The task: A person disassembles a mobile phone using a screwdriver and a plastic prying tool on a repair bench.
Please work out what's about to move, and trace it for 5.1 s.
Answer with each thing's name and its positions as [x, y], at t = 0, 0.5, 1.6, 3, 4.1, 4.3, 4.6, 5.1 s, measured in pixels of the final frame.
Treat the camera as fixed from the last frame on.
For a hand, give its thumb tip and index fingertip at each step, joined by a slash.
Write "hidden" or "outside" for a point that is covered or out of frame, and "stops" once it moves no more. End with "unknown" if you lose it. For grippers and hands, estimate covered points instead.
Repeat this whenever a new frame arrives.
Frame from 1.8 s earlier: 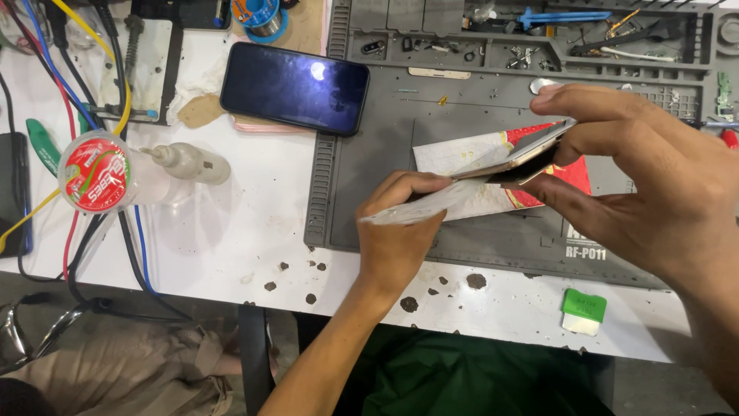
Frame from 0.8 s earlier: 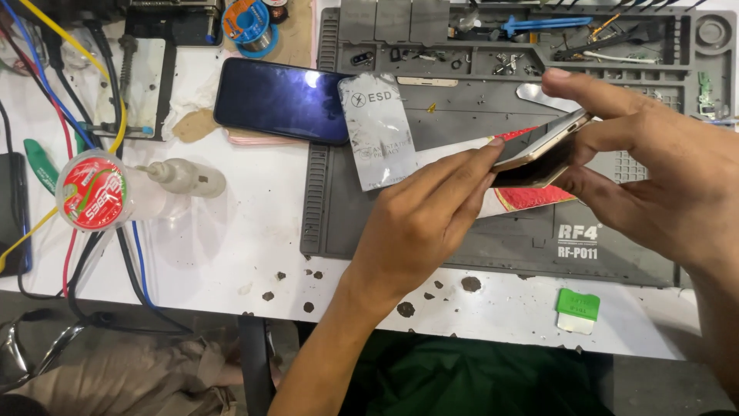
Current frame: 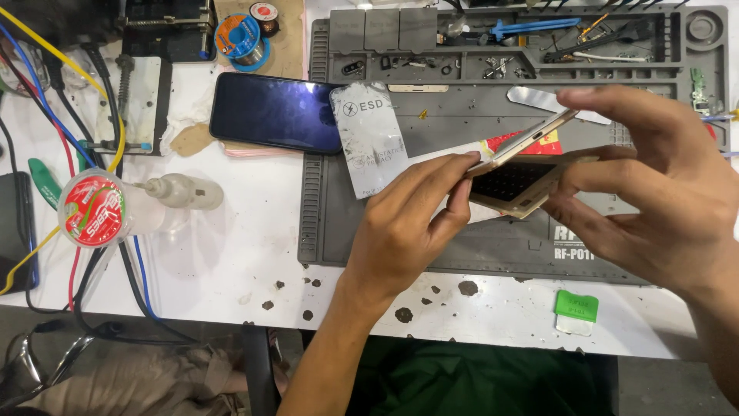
white and gold phone body: [520, 143] [530, 177] [497, 154] [463, 164] [541, 185] [542, 184] [542, 181] [550, 180]
gold phone back cover: [520, 185] [521, 225] [502, 185] [450, 150] [530, 193] [533, 192] [533, 192] [548, 190]
left hand: [464, 181]/[472, 159] [473, 197]/[482, 180] [447, 189]/[449, 161] [421, 176]/[420, 151] [566, 231]/[571, 136] [572, 229]/[566, 137] [570, 224]/[570, 137] [576, 223]/[558, 146]
right hand: [545, 191]/[560, 182] [563, 213]/[555, 220] [548, 222]/[575, 166] [536, 183]/[513, 170] [572, 198]/[565, 138] [575, 193]/[567, 137] [576, 195]/[568, 136] [569, 199]/[564, 135]

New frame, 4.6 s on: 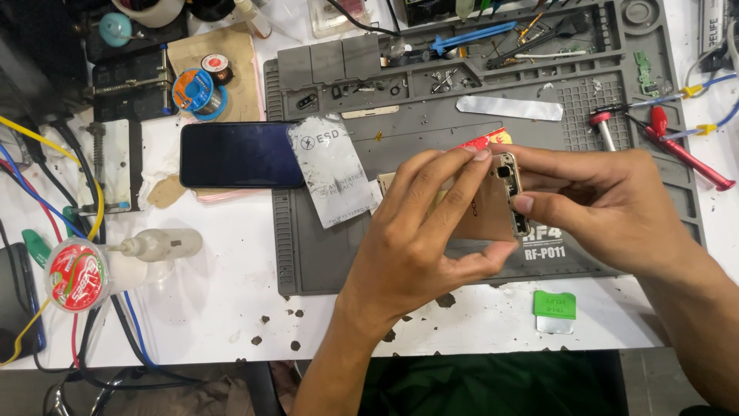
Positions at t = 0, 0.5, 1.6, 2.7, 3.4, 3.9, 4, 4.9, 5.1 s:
white and gold phone body: [480, 196] [493, 195] [494, 204] [442, 212] [443, 211] [445, 211] [445, 210] [403, 230] [403, 230]
gold phone back cover: [473, 208] [477, 209] [452, 206] [361, 188] [362, 189] [363, 189] [364, 188] [373, 189] [421, 196]
left hand: [513, 234]/[486, 158] [506, 239]/[481, 166] [471, 226]/[474, 168] [334, 177]/[348, 145] [338, 178]/[350, 147] [339, 177]/[350, 146] [340, 178]/[351, 147] [350, 176]/[351, 141] [396, 180]/[402, 145]
right hand: [518, 204]/[502, 148] [512, 208]/[500, 146] [504, 213]/[498, 151] [505, 156]/[497, 164] [514, 146]/[498, 161] [504, 168]/[496, 153] [503, 170]/[497, 154] [528, 147]/[507, 113] [501, 183]/[481, 147]

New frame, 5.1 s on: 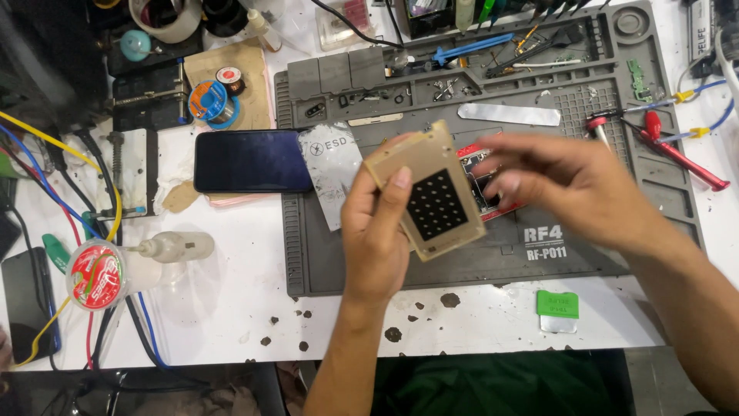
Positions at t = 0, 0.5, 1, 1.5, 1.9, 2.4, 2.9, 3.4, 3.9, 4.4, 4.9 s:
white and gold phone body: [476, 183] [476, 183] [476, 183] [476, 183] [476, 183] [447, 196] [465, 221] [466, 219] [465, 215] [471, 216] [479, 214]
gold phone back cover: [427, 191] [452, 193] [480, 147] [451, 187] [453, 175] [463, 84] [471, 63] [482, 60] stops
ESD plastic prying card: [330, 169] [330, 169] [330, 169] [330, 169] [330, 169] [330, 169] [330, 169] [330, 169] [343, 165] [432, 154] [627, 58]
red and white padded envelope: [476, 156] [476, 156] [476, 156] [476, 156] [476, 156] [453, 197] [470, 217] [473, 215] [469, 216] [478, 215] [488, 210]
left hand: [403, 176]/[408, 144] [416, 182]/[435, 170] [461, 207]/[447, 176] [447, 208]/[478, 201] [457, 201]/[458, 173] [444, 249]/[415, 174] [452, 258]/[440, 189] [446, 261]/[425, 187] [349, 203]/[308, 184] [395, 202]/[395, 194] [469, 255]/[455, 184]
right hand: [503, 181]/[484, 147] [492, 205]/[471, 186] [504, 168]/[498, 146] [484, 225]/[472, 212] [480, 226]/[464, 178] [498, 89]/[477, 87] [503, 74]/[478, 54] [515, 130]/[500, 88] [506, 253]/[478, 160] [526, 207]/[514, 143] [647, 75]/[672, 35]

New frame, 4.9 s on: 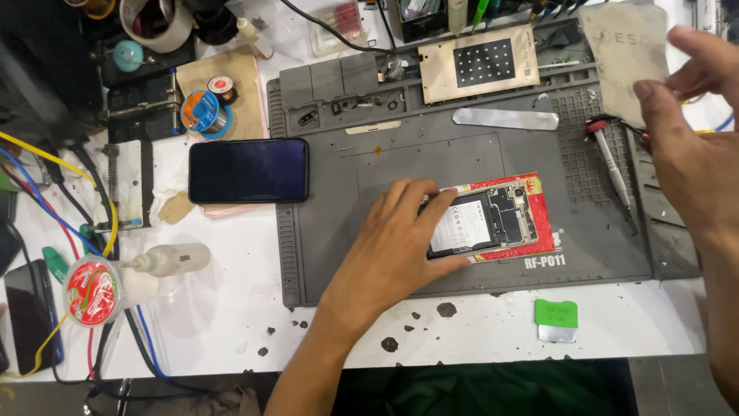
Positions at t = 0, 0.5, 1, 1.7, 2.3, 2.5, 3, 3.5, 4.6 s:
white and gold phone body: [473, 223] [460, 223] [457, 218] [466, 238] [450, 227] [450, 227] [451, 229] stops
ESD plastic prying card: [626, 60] [565, 101] stops
red and white padded envelope: [483, 220] [470, 221] [469, 210] [458, 224] [451, 223] stops
silver screwdriver with red cap: [613, 171] [613, 171] [613, 171] [613, 171] [613, 171] [613, 171] [613, 171] [612, 164] [442, 182]
left hand: [464, 265]/[449, 193] [430, 275]/[411, 183] [441, 277]/[411, 210] [430, 308]/[395, 236] [430, 266]/[405, 199] [432, 268]/[403, 200] [433, 271]/[407, 205] [428, 269]/[411, 211] [416, 208]/[414, 206]
right hand: [647, 78]/[672, 37] [566, 132]/[561, 117] [524, 205]/[515, 149] [480, 215]/[444, 197] [492, 282]/[464, 174] [498, 273]/[468, 179] [513, 273]/[481, 180] [607, 167]/[630, 148] [460, 183]/[478, 142]

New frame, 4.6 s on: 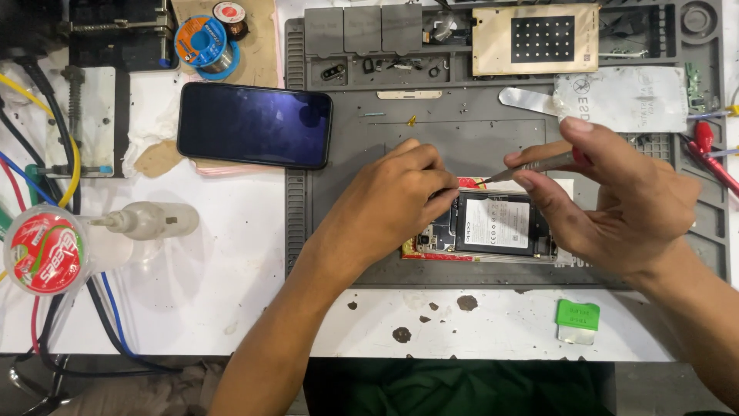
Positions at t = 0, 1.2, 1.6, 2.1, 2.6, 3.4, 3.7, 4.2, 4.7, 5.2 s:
white and gold phone body: [487, 224] [488, 223] [489, 223] [493, 223] [491, 223] [490, 224] [491, 227] [498, 224] [501, 226] [562, 196]
red and white padded envelope: [487, 220] [487, 220] [487, 220] [487, 220] [496, 218] [512, 216] [522, 216] [551, 198] stops
silver screwdriver with red cap: [533, 168] [619, 121] [623, 194] [631, 172] stops
left hand: [454, 193]/[449, 191] [419, 254]/[421, 227] [426, 246]/[425, 226] [434, 247]/[429, 231] [435, 247]/[431, 228] [478, 260]/[488, 184] [472, 261]/[492, 180] [467, 249]/[494, 189] [474, 257]/[494, 188] [538, 226]/[529, 178]
right hand: [524, 172]/[574, 126] [599, 134]/[613, 114] [615, 211]/[597, 150] [605, 213]/[605, 137] [572, 276]/[549, 178] [561, 271]/[537, 175] [559, 271]/[542, 169] [556, 234]/[553, 225] [562, 232]/[553, 219] [599, 182]/[583, 155]

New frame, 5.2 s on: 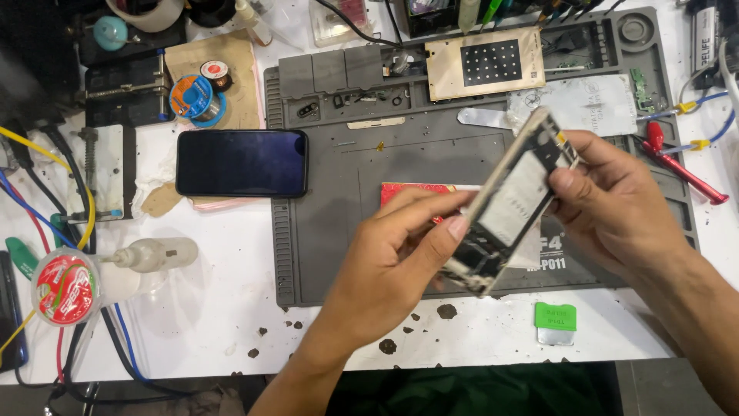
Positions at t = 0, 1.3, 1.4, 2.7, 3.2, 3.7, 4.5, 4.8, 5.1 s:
white and gold phone body: [510, 202] [497, 211] [501, 213] [420, 262] [405, 272] [407, 276] [462, 249] [433, 252] [434, 243]
ESD plastic prying card: [575, 105] [575, 105] [575, 105] [575, 105] [553, 115] [647, 27] [670, 29] [686, 19] [686, 19]
left hand: [473, 232]/[475, 188] [463, 211]/[500, 208] [462, 206]/[502, 207] [452, 222]/[432, 182] [429, 231]/[428, 210] [427, 235]/[424, 214] [518, 210]/[488, 178] [486, 222]/[460, 217] [467, 207]/[470, 188]
right hand: [549, 186]/[534, 162] [513, 208]/[536, 124] [520, 207]/[543, 137] [612, 209]/[575, 192] [573, 118]/[569, 102] [681, 48]/[685, 33] [680, 70]/[659, 41] [690, 75]/[695, 72] [633, 180]/[672, 197]

